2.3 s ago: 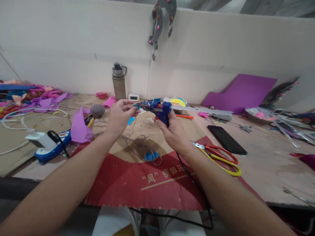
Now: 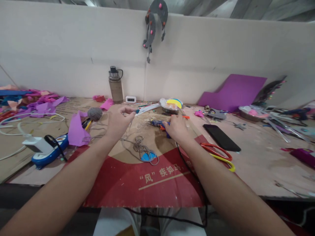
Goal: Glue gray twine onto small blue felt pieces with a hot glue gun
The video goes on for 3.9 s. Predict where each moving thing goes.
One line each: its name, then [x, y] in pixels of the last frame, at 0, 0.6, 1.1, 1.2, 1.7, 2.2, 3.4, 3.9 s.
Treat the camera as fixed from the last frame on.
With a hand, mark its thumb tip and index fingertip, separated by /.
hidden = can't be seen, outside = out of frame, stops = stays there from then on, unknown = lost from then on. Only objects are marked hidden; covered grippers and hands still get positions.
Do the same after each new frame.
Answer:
small blue felt piece: [137, 111] [142, 116] [144, 117] [144, 117] [144, 117] [146, 118] [147, 124] [143, 122]
left hand: [135, 113]/[135, 112] [140, 117]/[141, 116] [142, 117]/[142, 117] [144, 117]/[143, 117] [144, 115]/[142, 117] [143, 114]/[146, 116] [144, 125]/[145, 126] [144, 120]/[142, 122]
right hand: [163, 121]/[168, 122] [147, 116]/[148, 117] [146, 116]/[149, 119] [146, 116]/[149, 119] [146, 116]/[150, 119] [148, 117]/[149, 120] [147, 120]/[149, 124] [146, 123]/[148, 124]

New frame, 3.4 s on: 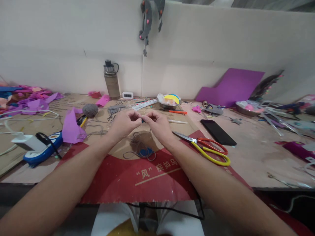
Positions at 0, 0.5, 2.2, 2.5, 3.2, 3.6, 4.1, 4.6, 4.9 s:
red and yellow scissors: [201, 145] [201, 145] [164, 122] [167, 126] [165, 129] stops
small blue felt piece: [143, 120] [139, 117] [133, 111] [133, 113] [135, 116] [136, 118] stops
left hand: [140, 121]/[141, 122] [140, 116]/[138, 118] [134, 109]/[132, 112] [135, 112]/[132, 113] [136, 115]/[132, 115] [136, 118]/[133, 116] stops
right hand: [143, 116]/[145, 120] [142, 119]/[144, 120] [163, 124]/[157, 119] [166, 128]/[160, 124] [165, 131]/[159, 126] [165, 132]/[159, 128] stops

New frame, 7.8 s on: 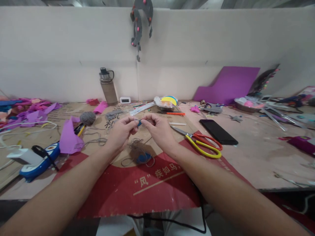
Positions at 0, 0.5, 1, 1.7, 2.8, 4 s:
blue hot glue gun: [158, 123] [158, 123] [158, 123] [158, 123] [158, 123] [155, 111]
small blue felt piece: [139, 123] [142, 125] [141, 124] [138, 120] [131, 116] [127, 116]
left hand: [140, 122]/[138, 123] [143, 122]/[143, 123] [143, 122]/[141, 124] [138, 119]/[136, 120] [130, 115]/[129, 115] [129, 115]/[126, 117]
right hand: [142, 120]/[142, 122] [144, 119]/[145, 124] [143, 121]/[144, 122] [142, 124]/[144, 128] [168, 122]/[167, 126] [156, 125]/[153, 115]

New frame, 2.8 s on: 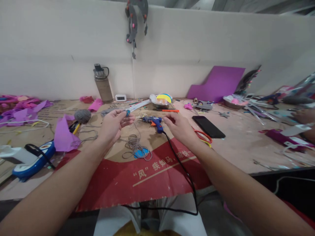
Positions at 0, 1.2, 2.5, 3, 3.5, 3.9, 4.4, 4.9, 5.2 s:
blue hot glue gun: [155, 122] [152, 108] [147, 112] [154, 108] [148, 120] hidden hidden hidden hidden
small blue felt piece: [128, 113] [124, 112] [127, 114] [126, 114] [130, 114] [131, 114] [135, 118] [136, 120] [132, 117]
left hand: [127, 112]/[126, 112] [126, 112]/[123, 114] [130, 114]/[127, 116] [129, 114]/[125, 115] [131, 114]/[128, 116] [133, 115]/[132, 115] [136, 116]/[134, 118] [137, 117]/[136, 118] [133, 115]/[131, 117]
right hand: [163, 118]/[162, 122] [152, 121]/[149, 112] [151, 125]/[148, 116] [154, 122]/[153, 115] [149, 116]/[150, 116] [133, 116]/[136, 114] [137, 116]/[139, 120] [139, 117]/[140, 121] [137, 118]/[138, 120]

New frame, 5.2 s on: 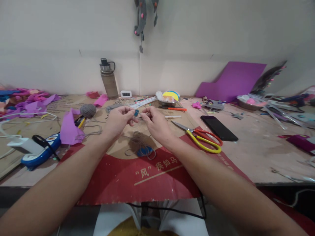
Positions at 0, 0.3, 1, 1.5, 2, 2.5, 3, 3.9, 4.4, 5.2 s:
blue hot glue gun: hidden [156, 120] [150, 111] [145, 103] [143, 105] [144, 105] [143, 105] [143, 105] [152, 102] [159, 116]
small blue felt piece: [136, 113] [123, 103] [124, 105] [123, 106] [124, 106] [125, 106] [125, 107] [125, 106] [122, 107] [135, 109]
left hand: [137, 110]/[135, 113] [122, 103]/[123, 104] [123, 104]/[124, 106] [122, 104]/[122, 107] [123, 103]/[124, 107] [124, 104]/[125, 107] [124, 104]/[125, 107] [124, 104]/[124, 107] [122, 105]/[121, 108] [133, 109]/[133, 110]
right hand: [142, 114]/[142, 117] [132, 132]/[133, 139] unknown

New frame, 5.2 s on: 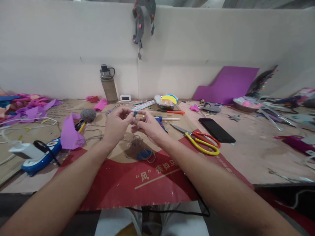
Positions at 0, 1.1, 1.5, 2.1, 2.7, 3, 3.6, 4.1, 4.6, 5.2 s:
small blue felt piece: [135, 113] [139, 120] [140, 120] [137, 120] [138, 119] [139, 120] [141, 121] [141, 123] [139, 121] [125, 110]
gray twine: [138, 144] [138, 145] [138, 145] [138, 145] [138, 144] [138, 145] [138, 145] [138, 146] [138, 146] [131, 140]
left hand: [133, 113]/[133, 115] [141, 117]/[140, 119] [142, 119]/[140, 121] [137, 119]/[136, 120] [139, 118]/[137, 119] [140, 119]/[137, 120] [141, 120]/[140, 120] [140, 123]/[140, 123] [138, 120]/[137, 121] [123, 109]/[123, 109]
right hand: [133, 121]/[137, 113] [142, 116]/[143, 118] [142, 117]/[143, 118] [142, 119]/[143, 122] [141, 117]/[143, 124] [142, 117]/[144, 124] [144, 117]/[145, 123] [143, 121]/[143, 124] [142, 120]/[143, 121] [131, 136]/[129, 141]

